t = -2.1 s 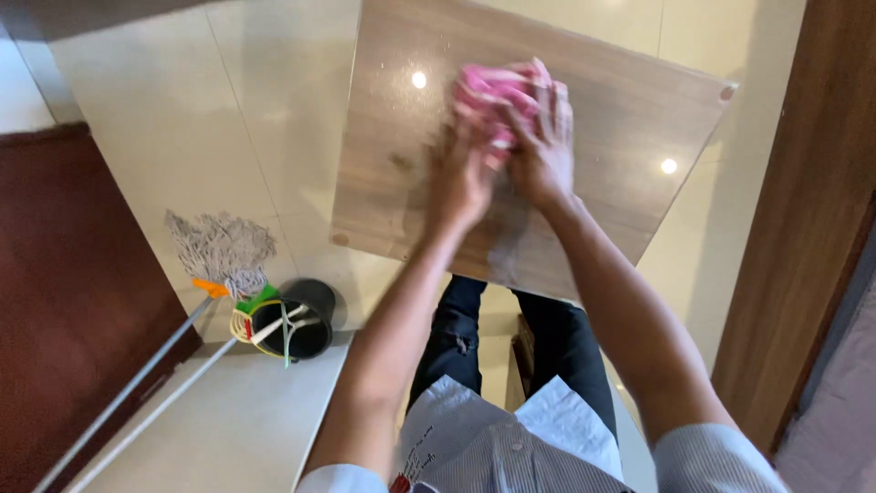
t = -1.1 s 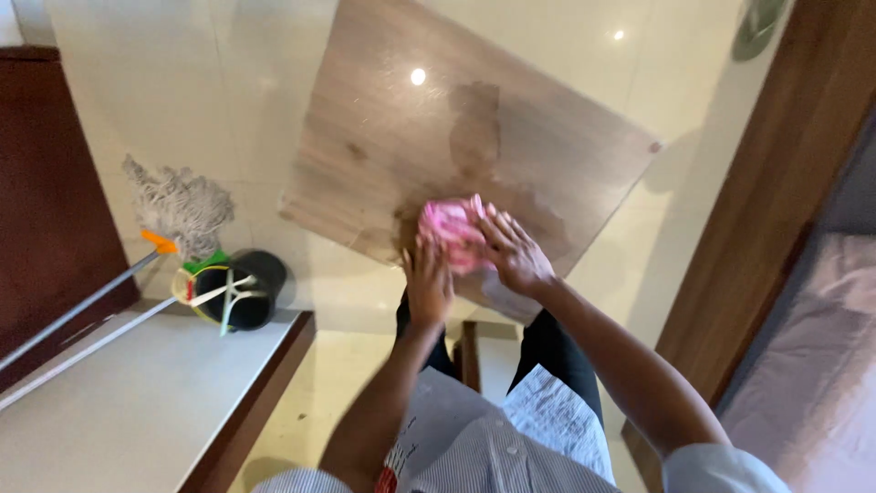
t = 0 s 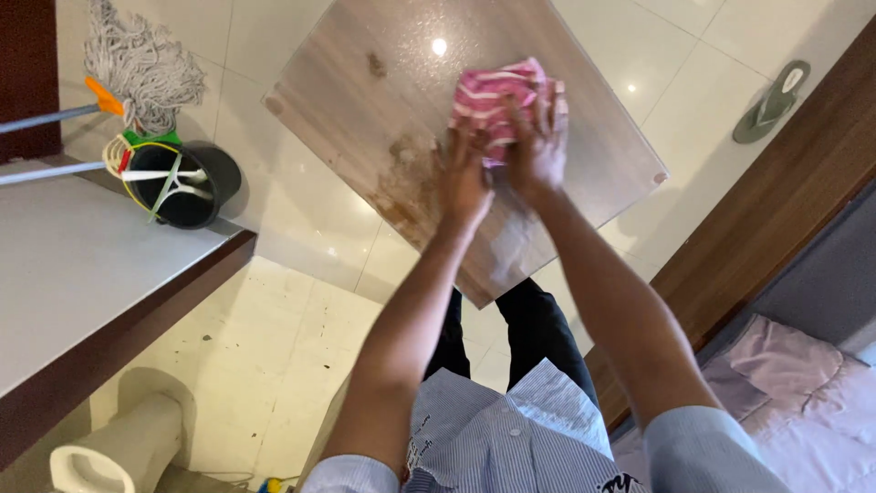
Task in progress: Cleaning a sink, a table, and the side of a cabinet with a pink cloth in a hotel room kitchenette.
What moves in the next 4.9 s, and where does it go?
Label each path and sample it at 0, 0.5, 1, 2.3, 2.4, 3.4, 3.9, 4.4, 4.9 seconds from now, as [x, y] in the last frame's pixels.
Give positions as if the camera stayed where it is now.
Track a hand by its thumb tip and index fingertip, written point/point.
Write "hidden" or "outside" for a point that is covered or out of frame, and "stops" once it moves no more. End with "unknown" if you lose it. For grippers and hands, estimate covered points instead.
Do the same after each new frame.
pink striped cloth: [501, 105] [529, 213] [616, 198] [545, 50] [584, 84] outside outside outside outside
left hand: [486, 168]/[486, 136] [521, 251]/[516, 223] [603, 235]/[604, 213] [537, 101]/[541, 46] [579, 138]/[573, 82] outside outside outside outside
right hand: [520, 130]/[509, 94] [568, 225]/[540, 212] [659, 219]/[629, 202] [569, 90]/[556, 40] [593, 109]/[585, 71] outside outside outside outside

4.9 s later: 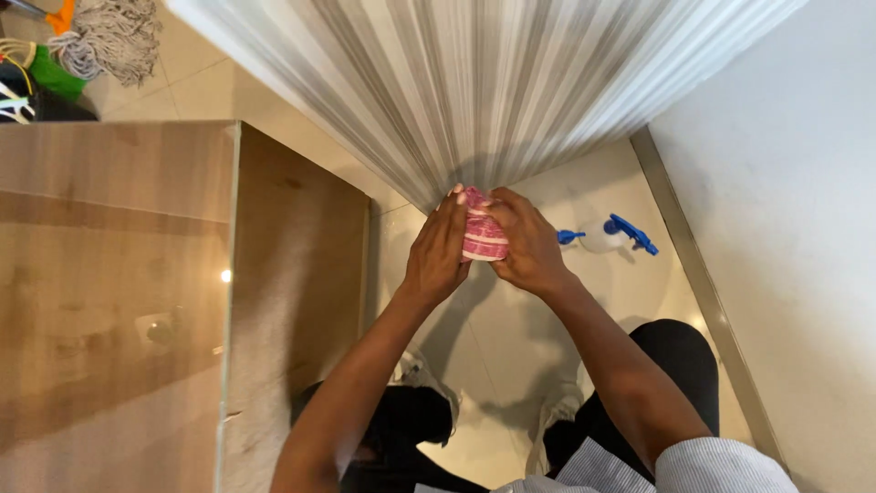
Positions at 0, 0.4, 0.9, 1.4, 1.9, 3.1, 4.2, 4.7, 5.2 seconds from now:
pink striped cloth: [482, 229] [504, 171] [504, 117] [485, 91] [486, 71] [416, 178] [446, 160] [464, 164] [429, 93]
left hand: [468, 243]/[464, 194] [451, 211]/[464, 189] [399, 197]/[384, 153] [389, 215]/[378, 171] [373, 220]/[368, 184] [353, 202]/[336, 171] [413, 200]/[411, 178] [446, 200]/[430, 184] [381, 146]/[381, 119]
right hand: [480, 244]/[480, 205] [488, 180]/[504, 175] [481, 139]/[524, 106] [466, 125]/[472, 100] [427, 112]/[477, 85] [403, 163]/[398, 123] [447, 174]/[417, 172] [466, 181]/[436, 186] [446, 117]/[393, 118]

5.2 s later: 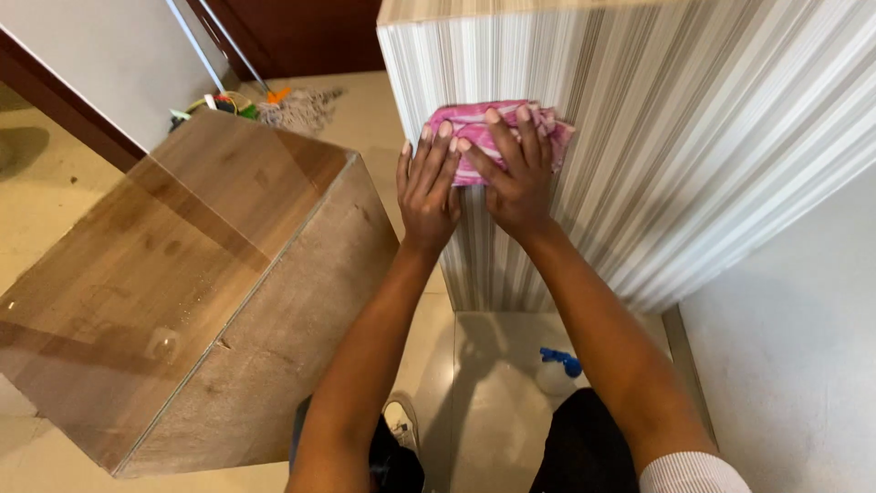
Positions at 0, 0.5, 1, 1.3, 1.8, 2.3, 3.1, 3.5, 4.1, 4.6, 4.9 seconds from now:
pink striped cloth: [493, 140] [501, 67] [484, 95] [502, 156] [497, 195] [518, 184] [532, 106] [450, 192] [508, 194] [545, 162] [613, 115]
left hand: [450, 169]/[457, 145] [447, 124]/[463, 91] [436, 132]/[443, 115] [466, 182]/[464, 165] [458, 223]/[471, 193] [478, 215]/[489, 179] [479, 166]/[489, 113] [433, 225]/[417, 195] [488, 237]/[483, 190] [508, 204]/[518, 157] [554, 187]/[569, 122]
right hand: [499, 160]/[465, 139] [496, 110]/[478, 82] [474, 117]/[454, 103] [495, 174]/[472, 166] [495, 201]/[474, 189] [524, 198]/[500, 178] [517, 120]/[502, 95] [430, 213]/[415, 196] [506, 205]/[485, 186] [546, 184]/[522, 154] [616, 140]/[608, 104]

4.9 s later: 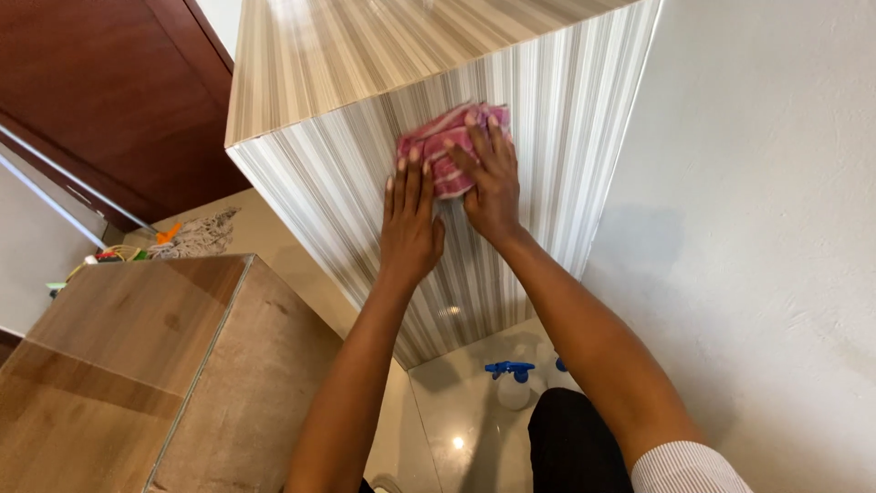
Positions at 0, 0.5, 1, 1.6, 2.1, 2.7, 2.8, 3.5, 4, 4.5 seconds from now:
pink striped cloth: [454, 148] [482, 134] [494, 165] [500, 159] [433, 228] [406, 262] [403, 245] [410, 288] [422, 323] [407, 309]
left hand: [435, 216]/[424, 163] [465, 184]/[458, 141] [472, 208]/[474, 172] [483, 220]/[476, 176] [410, 285]/[406, 248] [406, 312]/[386, 273] [403, 295]/[385, 256] [402, 309]/[397, 290] [412, 344]/[409, 324] [395, 331]/[392, 317]
right hand: [466, 165]/[446, 142] [498, 161]/[480, 123] [506, 173]/[501, 154] [511, 163]/[507, 140] [433, 233]/[421, 227] [417, 266]/[400, 262] [416, 250]/[401, 246] [429, 297]/[412, 283] [441, 329]/[421, 311] [432, 319]/[409, 305]

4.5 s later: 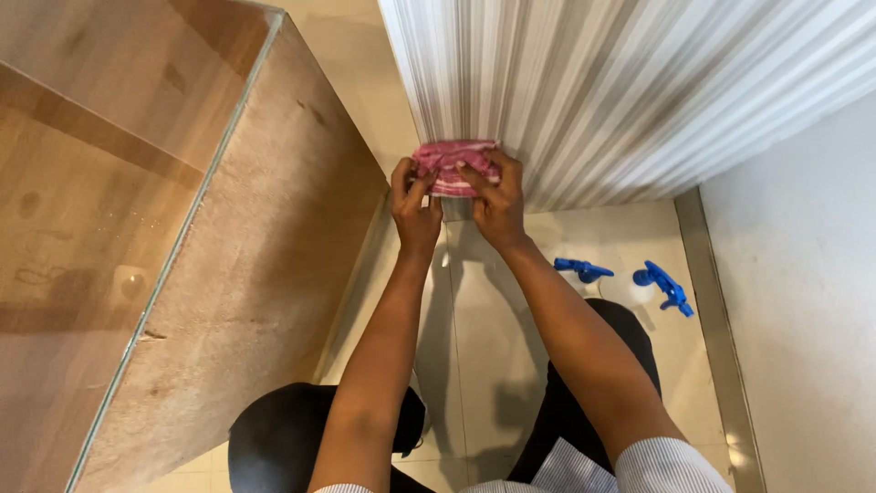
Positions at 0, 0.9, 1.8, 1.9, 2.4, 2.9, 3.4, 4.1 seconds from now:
pink striped cloth: [456, 167] [474, 193] [547, 133] [541, 159] [515, 183] [492, 196] [486, 211] [481, 186]
left hand: [431, 191]/[432, 173] [456, 207]/[454, 189] [518, 152]/[524, 144] [509, 174]/[518, 161] [498, 198]/[482, 166] [480, 196]/[473, 192] [470, 220]/[450, 193] [466, 208]/[464, 179]
right hand: [484, 190]/[461, 165] [492, 198]/[490, 176] [571, 151]/[575, 132] [557, 176]/[560, 158] [536, 190]/[536, 172] [520, 223]/[516, 197] [492, 214]/[507, 200] [487, 208]/[496, 175]

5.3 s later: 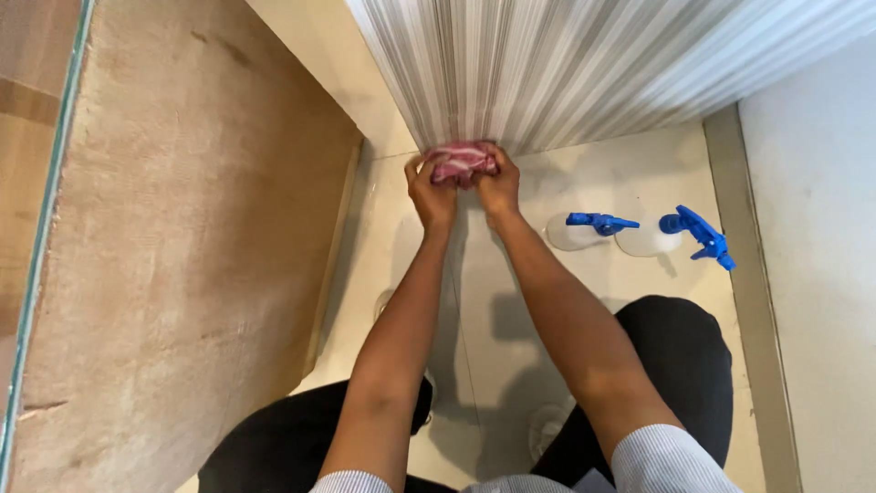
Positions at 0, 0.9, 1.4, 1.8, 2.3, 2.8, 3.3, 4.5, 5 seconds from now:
pink striped cloth: [460, 162] [468, 170] [544, 106] [634, 65] outside outside outside outside outside
left hand: [449, 175]/[443, 156] [456, 178]/[443, 164] [520, 141]/[514, 112] [578, 103]/[600, 64] [554, 38]/[558, 25] [564, 44]/[576, 19] [572, 34]/[617, 14] outside outside
right hand: [482, 174]/[483, 144] [481, 176]/[489, 154] [569, 123]/[589, 99] [643, 103]/[721, 34] [629, 26]/outside [644, 24]/outside [691, 12]/outside outside outside

